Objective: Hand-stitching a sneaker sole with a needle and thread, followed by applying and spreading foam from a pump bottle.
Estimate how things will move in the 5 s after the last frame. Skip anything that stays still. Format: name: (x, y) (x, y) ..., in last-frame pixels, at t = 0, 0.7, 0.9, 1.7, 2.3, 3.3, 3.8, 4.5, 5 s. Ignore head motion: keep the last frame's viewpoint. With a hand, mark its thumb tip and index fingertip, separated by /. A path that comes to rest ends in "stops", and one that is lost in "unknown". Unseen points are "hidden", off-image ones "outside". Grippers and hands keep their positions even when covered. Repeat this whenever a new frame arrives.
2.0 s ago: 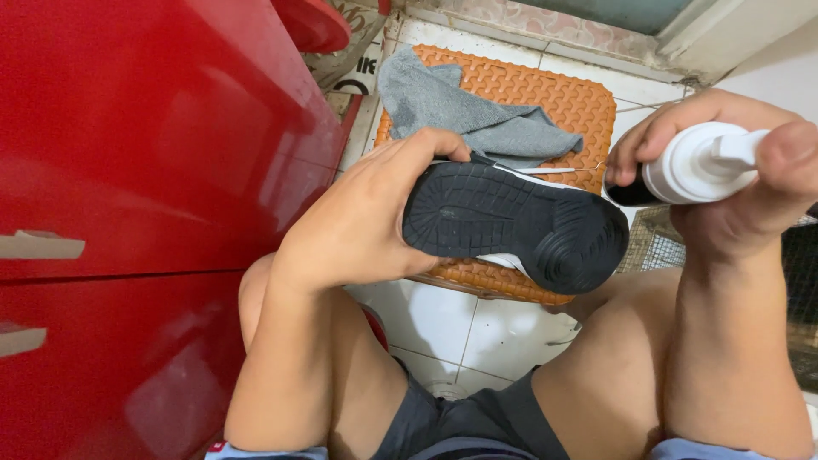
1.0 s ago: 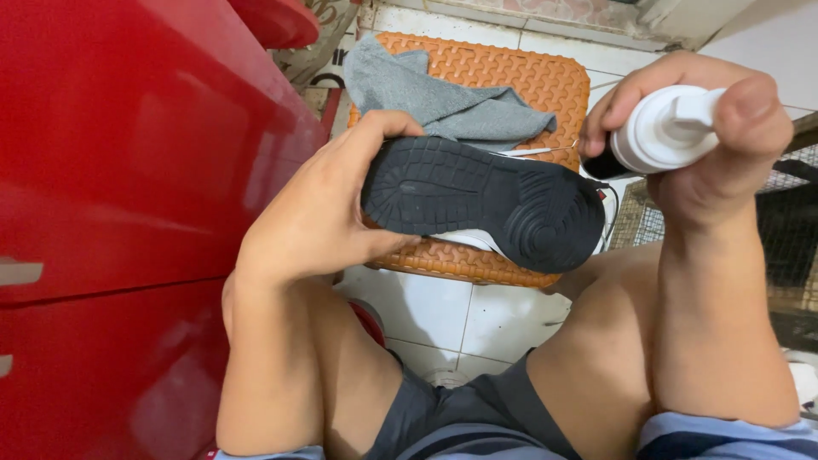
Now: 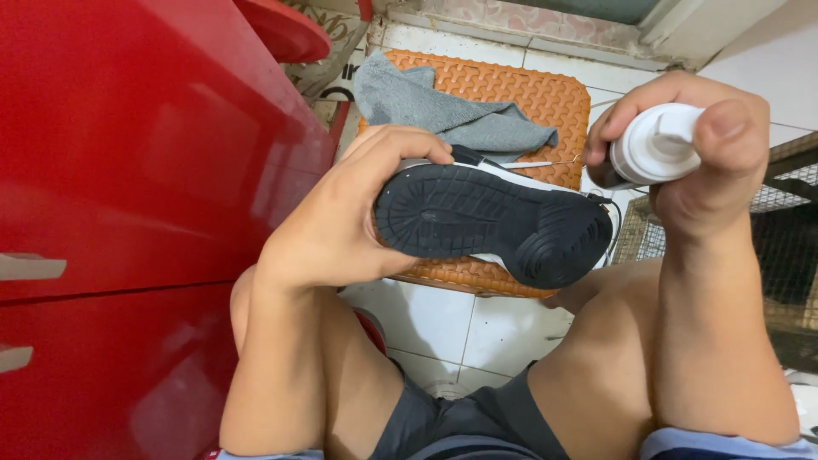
black and white sneaker: (493, 217) (482, 232) (478, 234) (470, 227) (474, 223) (461, 211) (455, 210) (481, 219) (484, 228)
black foam bottle with white pump: (645, 152) (578, 169) (561, 170) (541, 178) (529, 201) (491, 236) (473, 238) (583, 74) (553, 74)
left hand: (427, 245)/(448, 167) (456, 259)/(462, 190) (451, 262)/(459, 191) (447, 265)/(445, 183) (442, 269)/(440, 175) (442, 267)/(439, 182) (439, 264)/(438, 178) (426, 268)/(430, 170) (422, 268)/(431, 173)
right hand: (699, 111)/(613, 129) (593, 158)/(572, 129) (575, 162)/(563, 127) (551, 194)/(551, 132) (525, 198)/(548, 150) (484, 226)/(516, 194) (472, 228)/(505, 191) (596, 53)/(626, 15) (535, 96)/(575, 32)

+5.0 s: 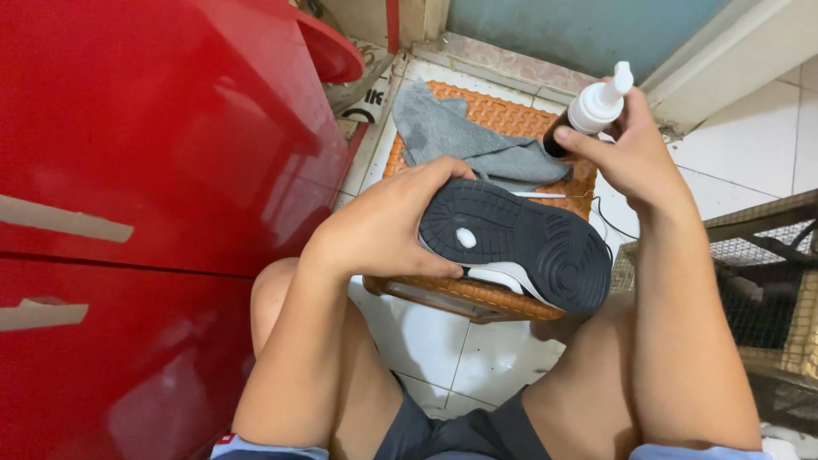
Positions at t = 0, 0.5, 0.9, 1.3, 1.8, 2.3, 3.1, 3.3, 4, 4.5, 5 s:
thin metal needle tool: (541, 195) (537, 194) (558, 198) (538, 191) (508, 218) (515, 216) (518, 227) (525, 234) (519, 227) (521, 228) (512, 220)
right hand: (560, 134)/(597, 84) (539, 201)/(530, 188) (564, 200)/(566, 205) (559, 195)/(537, 186) (545, 219)/(517, 220) (542, 216)/(533, 218) (547, 238)/(527, 231) (559, 244)/(538, 236) (553, 230)/(532, 228) (548, 228)/(529, 225) (557, 222)/(521, 217)

